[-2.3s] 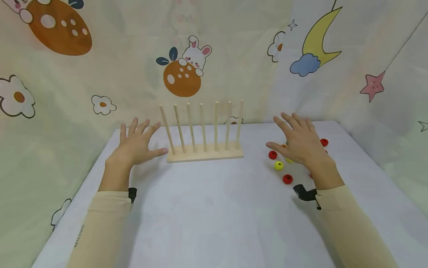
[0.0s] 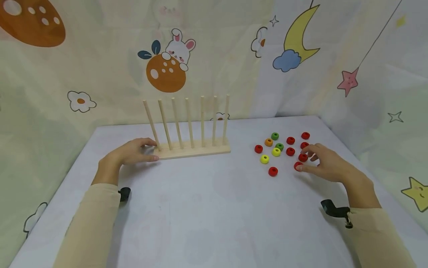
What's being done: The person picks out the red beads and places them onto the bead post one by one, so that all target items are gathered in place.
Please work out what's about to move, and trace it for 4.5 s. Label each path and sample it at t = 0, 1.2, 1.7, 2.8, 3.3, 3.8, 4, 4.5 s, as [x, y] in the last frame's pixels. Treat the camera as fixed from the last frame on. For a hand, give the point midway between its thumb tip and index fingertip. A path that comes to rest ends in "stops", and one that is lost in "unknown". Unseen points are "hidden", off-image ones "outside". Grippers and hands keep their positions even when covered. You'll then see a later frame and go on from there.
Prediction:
red wooden bead: [298, 166] [297, 166] [296, 156] [260, 140] [244, 131] [218, 126] [207, 127] [201, 125]
right hand: [302, 163] [298, 170] [295, 159] [259, 142] [244, 135] [215, 130] [205, 131] [196, 130]

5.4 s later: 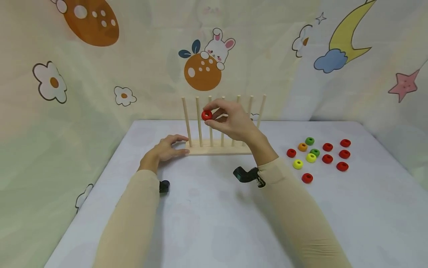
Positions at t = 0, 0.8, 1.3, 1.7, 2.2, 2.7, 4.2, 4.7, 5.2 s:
red wooden bead: [207, 115] [192, 99] [187, 94] [185, 95] [191, 145] stops
right hand: [206, 117] [190, 101] [183, 96] [181, 96] [182, 90] [189, 104] [240, 131] [251, 134] [263, 141]

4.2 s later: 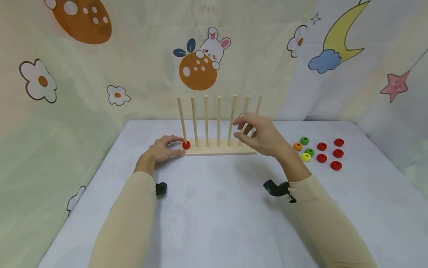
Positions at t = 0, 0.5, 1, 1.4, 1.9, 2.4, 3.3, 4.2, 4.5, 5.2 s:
red wooden bead: [302, 177] [302, 177] [302, 177] [302, 177] [302, 177] [302, 177] [302, 177] [302, 174] [302, 171] [286, 162]
right hand: [235, 131] [247, 134] [259, 141] [273, 147] [282, 154] [297, 164] [302, 175] [302, 177] [300, 174] [286, 166]

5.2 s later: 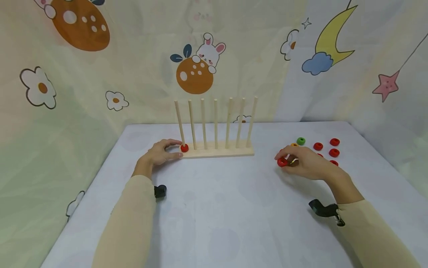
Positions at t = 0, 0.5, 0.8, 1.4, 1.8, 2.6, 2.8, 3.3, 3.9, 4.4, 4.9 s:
red wooden bead: [282, 162] [273, 148] [261, 138] [246, 134] [233, 130] [212, 126] [208, 125] [199, 117] [184, 106] [180, 98] [177, 101]
right hand: [282, 166] [271, 151] [259, 143] [243, 138] [232, 134] [211, 130] [206, 128] [195, 120] [180, 107] [175, 99] [172, 100]

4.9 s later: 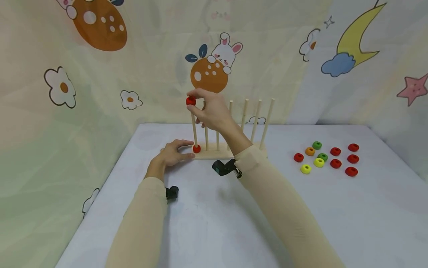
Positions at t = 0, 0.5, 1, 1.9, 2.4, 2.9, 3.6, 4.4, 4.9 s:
red wooden bead: [191, 101] [196, 145] stops
right hand: [188, 101] [184, 109] [198, 124] [245, 148] [268, 153] [278, 154] [291, 146] [303, 149] [305, 152]

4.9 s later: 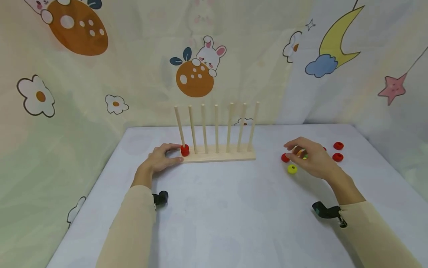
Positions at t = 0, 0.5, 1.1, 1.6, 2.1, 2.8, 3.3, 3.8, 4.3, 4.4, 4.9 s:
red wooden bead: [285, 158] [285, 158] [285, 158] [285, 158] [285, 158] [284, 154] [281, 147] [267, 143] [254, 140] [252, 140] [235, 138]
right hand: [290, 153] [288, 149] [292, 153] [291, 152] [287, 153] [286, 155] [279, 149] [268, 146] [255, 142] [252, 143] [236, 141]

